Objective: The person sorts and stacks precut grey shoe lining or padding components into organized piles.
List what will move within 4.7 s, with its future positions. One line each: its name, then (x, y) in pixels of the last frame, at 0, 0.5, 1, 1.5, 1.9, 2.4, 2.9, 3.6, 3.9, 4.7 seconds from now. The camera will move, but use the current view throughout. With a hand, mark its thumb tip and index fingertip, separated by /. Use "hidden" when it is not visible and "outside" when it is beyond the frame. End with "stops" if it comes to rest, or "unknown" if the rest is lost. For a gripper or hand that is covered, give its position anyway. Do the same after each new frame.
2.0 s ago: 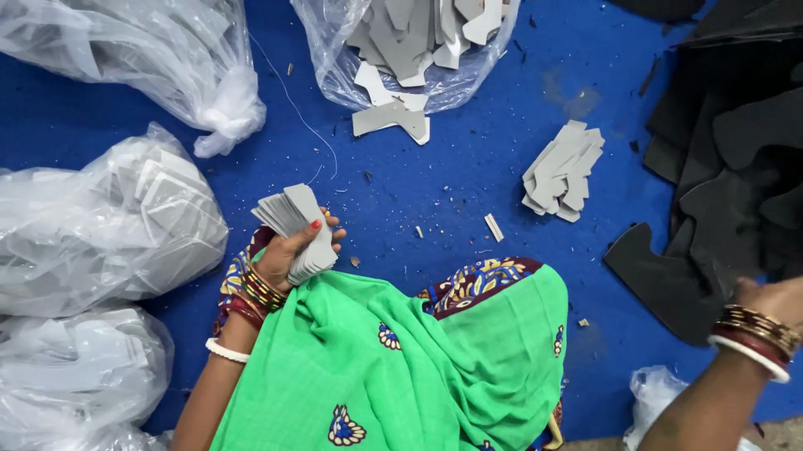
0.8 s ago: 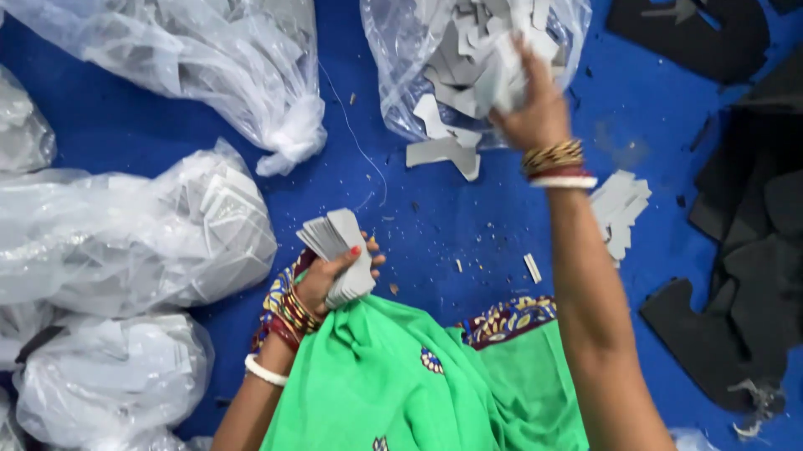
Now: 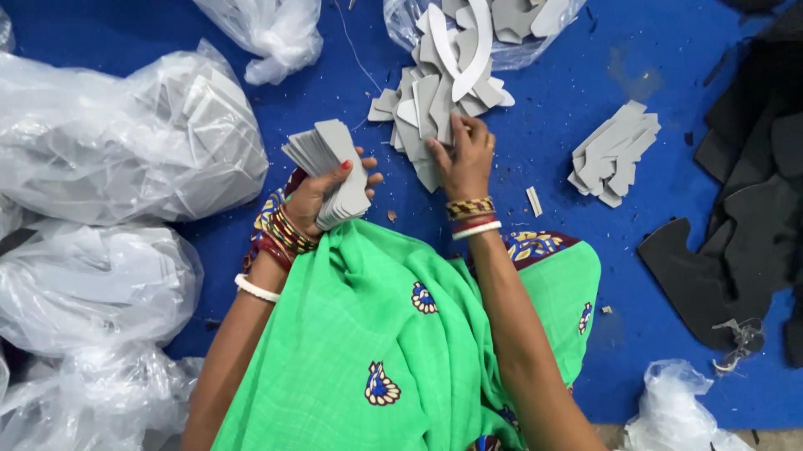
grey lining piece: (442, 110) (433, 143) (532, 120) (615, 141) hidden hidden hidden hidden hidden hidden
grey lining piece: hidden hidden (452, 174) (454, 180) (429, 155) (352, 165) hidden hidden hidden hidden
grey lining piece: hidden hidden (455, 141) (455, 141) (455, 141) (455, 141) (450, 141) (346, 170) (343, 166) (349, 163)
grey lining piece: hidden hidden hidden (427, 120) (427, 120) (427, 120) (427, 120) (427, 120) (427, 120) (452, 108)
right hand: (438, 140)/(452, 120) (453, 184)/(444, 155) (531, 158)/(538, 149) (423, 185)/(438, 163) (439, 167)/(443, 154) (452, 161)/(463, 138) (474, 148)/(481, 145) (369, 177)/(377, 164) (340, 224)/(366, 195) (439, 152)/(456, 140)

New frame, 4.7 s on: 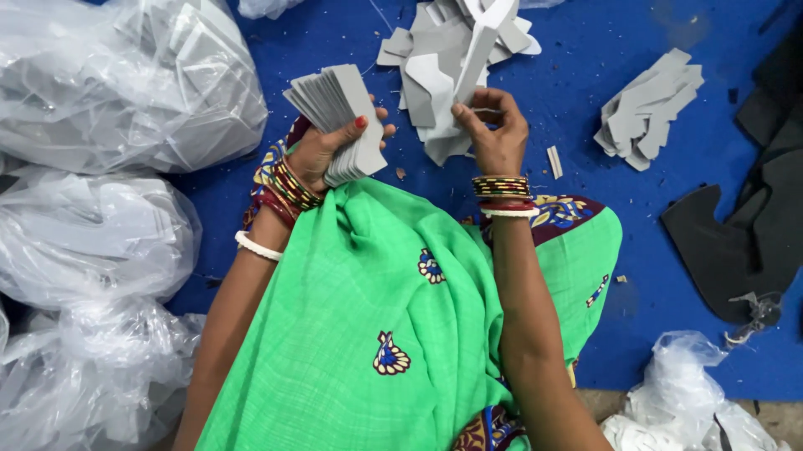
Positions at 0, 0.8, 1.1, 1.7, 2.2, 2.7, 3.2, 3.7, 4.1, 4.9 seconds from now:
fanned stack of grey lining pieces: (340, 118) (343, 124) (345, 122) (344, 122) (343, 120) (332, 118) (320, 129) (312, 126) stops
grey lining piece: (477, 56) (648, 114) (654, 110) hidden hidden hidden hidden hidden hidden hidden
grey lining piece: hidden (448, 88) (449, 84) (363, 106) (365, 117) hidden hidden hidden hidden hidden
grey lining piece: (448, 145) (448, 145) (448, 145) (448, 145) (475, 127) (352, 110) (334, 122) hidden hidden hidden
grey lining piece: hidden hidden hidden hidden hidden hidden (421, 88) (332, 115) (330, 116) hidden
grey lining piece: hidden hidden hidden hidden hidden hidden hidden (428, 65) (425, 59) (337, 123)
left hand: (363, 122)/(373, 103) (366, 126)/(375, 107) (367, 125)/(378, 108) (365, 124)/(383, 112) (364, 123)/(376, 115) (352, 124)/(370, 111) (344, 137)/(353, 116) (335, 130)/(351, 116) (329, 122)/(345, 111) (332, 131)/(346, 108)
right hand: (457, 108)/(477, 96) (612, 121)/(639, 119) (442, 124)/(461, 108) (387, 167)/(376, 145) (431, 158)/(446, 136) (370, 165)/(367, 156) (431, 90)/(422, 68) (356, 173)/(351, 161) (438, 74)/(405, 40) (361, 159)/(369, 150)

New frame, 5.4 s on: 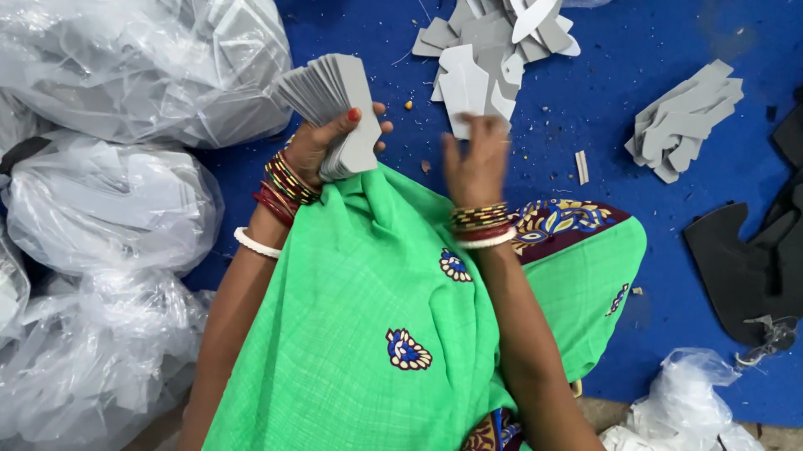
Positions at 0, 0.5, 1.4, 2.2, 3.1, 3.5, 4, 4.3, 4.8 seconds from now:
fanned stack of grey lining pieces: (336, 109) (340, 111) (333, 108) (330, 111) (319, 104) (330, 104) (324, 107) stops
pale grey lining piece: (465, 90) (430, 90) (353, 104) hidden hidden hidden hidden hidden hidden
grey lining piece: hidden hidden (477, 63) (355, 103) (340, 101) (354, 101) (347, 105) (348, 105) (343, 101)
grey lining piece: hidden hidden hidden (475, 93) (475, 93) (487, 85) (672, 100) (675, 107) hidden
pale grey lining piece: hidden hidden hidden (447, 90) (447, 90) (447, 90) (447, 90) (447, 90) (681, 85)
left hand: (357, 114)/(371, 103) (363, 116)/(375, 98) (348, 107)/(369, 93) (359, 117)/(367, 96) (338, 102)/(360, 93) (353, 109)/(365, 93) (346, 110)/(358, 95) stops
right hand: (442, 141)/(456, 121) (432, 126)/(442, 126) (480, 56)/(488, 49) (346, 161)/(375, 144) (363, 155)/(373, 136) (475, 120)/(502, 105) (650, 118)/(654, 115) (520, 116)/(538, 103) (646, 112)/(654, 108)

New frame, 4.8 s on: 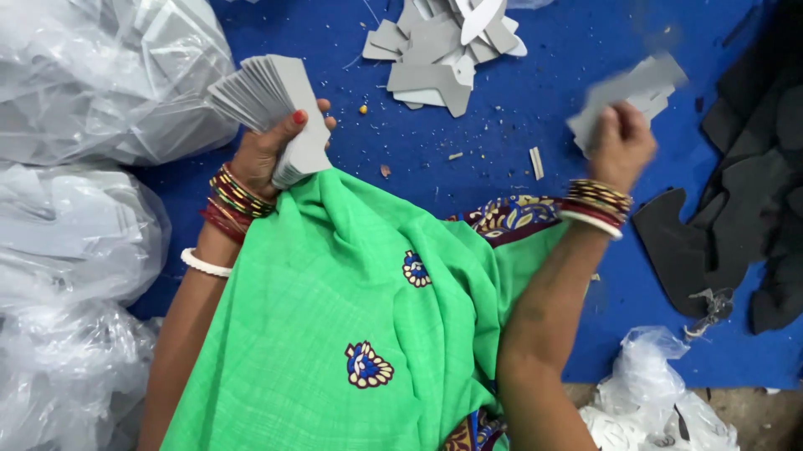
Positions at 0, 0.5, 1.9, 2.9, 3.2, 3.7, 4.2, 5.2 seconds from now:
pale grey lining piece: (630, 88) (624, 104) hidden hidden hidden hidden hidden hidden
grey lining piece: (432, 81) (425, 84) (307, 114) hidden hidden hidden hidden hidden
grey lining piece: hidden hidden (425, 54) (300, 101) (301, 104) (300, 104) (299, 102) (308, 99)
grey lining piece: hidden hidden hidden (446, 56) (469, 129) (468, 119) (614, 97) hidden
grey lining piece: hidden hidden hidden (425, 62) (451, 104) (451, 104) (452, 105) (549, 97)
right hand: (599, 113)/(606, 108) (438, 97)/(452, 75) (426, 103)/(431, 86) (437, 68)/(466, 65) (471, 125)/(476, 135) (473, 122)/(477, 126) (437, 129)/(472, 120) (547, 123)/(545, 124)

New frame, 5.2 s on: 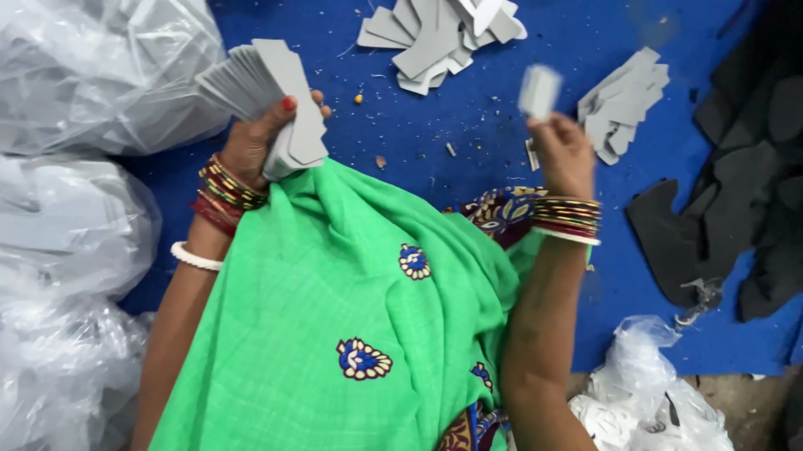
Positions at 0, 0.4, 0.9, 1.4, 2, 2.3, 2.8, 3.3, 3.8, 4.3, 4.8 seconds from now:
fanned stack of grey lining pieces: (272, 101) (264, 100) (258, 105) (265, 103) (264, 106) (264, 105) (265, 105) (263, 104) (264, 105) (269, 106) (254, 107)
grey lining piece: (540, 94) (620, 93) hidden hidden hidden hidden hidden hidden hidden hidden hidden
grey lining piece: (430, 45) (430, 45) (424, 63) (480, 104) (609, 100) hidden hidden hidden hidden hidden hidden
grey lining piece: hidden hidden hidden (456, 103) (454, 114) (543, 90) (604, 93) hidden hidden hidden hidden
pale grey lining piece: hidden hidden hidden (433, 101) (433, 101) (433, 101) (435, 104) (431, 128) (625, 98) (607, 100) hidden
grey lining piece: hidden hidden hidden hidden hidden hidden hidden (432, 93) (432, 93) (426, 97) (216, 123)
left hand: (290, 102)/(311, 94) (283, 101)/(297, 87) (276, 104)/(292, 89) (284, 103)/(298, 90) (282, 103)/(298, 89) (280, 104)/(297, 89) (282, 104)/(298, 89) (283, 102)/(301, 95) (285, 105)/(300, 91) (286, 105)/(304, 96) (269, 104)/(289, 95)
right hand: (537, 120)/(535, 121) (525, 82)/(546, 58) (438, 83)/(436, 61) (463, 115)/(472, 116) (441, 145)/(466, 136) (525, 122)/(541, 124) (440, 98)/(448, 57) (444, 103)/(454, 94) (630, 125)/(636, 111) (428, 126)/(443, 119) (319, 104)/(312, 102)

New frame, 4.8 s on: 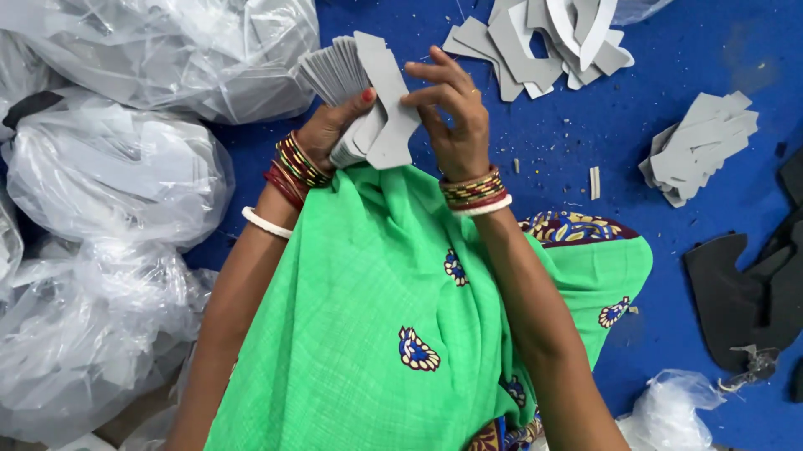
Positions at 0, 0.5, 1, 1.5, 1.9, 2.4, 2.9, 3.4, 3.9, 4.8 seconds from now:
fanned stack of grey lining pieces: (353, 95) (354, 93) (352, 93) (363, 96) (359, 97) (367, 93) (371, 91) (369, 94) (365, 96) (360, 92)
grey lining piece: (389, 100) (391, 88) (359, 88) (383, 97) (378, 94) (408, 70) (442, 78) (441, 82) (433, 82) (389, 72)
grey lining piece: (517, 48) (517, 48) (542, 81) (675, 111) (675, 111) (675, 111) (675, 111) (675, 111) (722, 112) (676, 132)
pale grey lining piece: hidden hidden (519, 50) (519, 50) (519, 50) (521, 39) (538, 116) (690, 143) (751, 140) (701, 127)
grey lining piece: hidden hidden (495, 54) (495, 54) (495, 54) (495, 54) (495, 54) (495, 54) (495, 54) (526, 51)
left hand: (369, 94)/(385, 89) (373, 96)/(395, 92) (372, 101)/(388, 82) (388, 111)/(396, 86) (391, 113)/(393, 85) (392, 106)/(397, 81) (393, 102)/(398, 74) (392, 105)/(398, 81) (387, 105)/(394, 82) (381, 103)/(390, 80)
right hand: (417, 101)/(413, 98) (456, 92)/(444, 67) (559, 109)/(566, 106) (525, 124)/(523, 123) (370, 146)/(402, 166) (511, 58)/(525, 51) (549, 115)/(557, 107) (701, 168)/(697, 154) (680, 145)/(695, 156) (517, 81)/(524, 84)

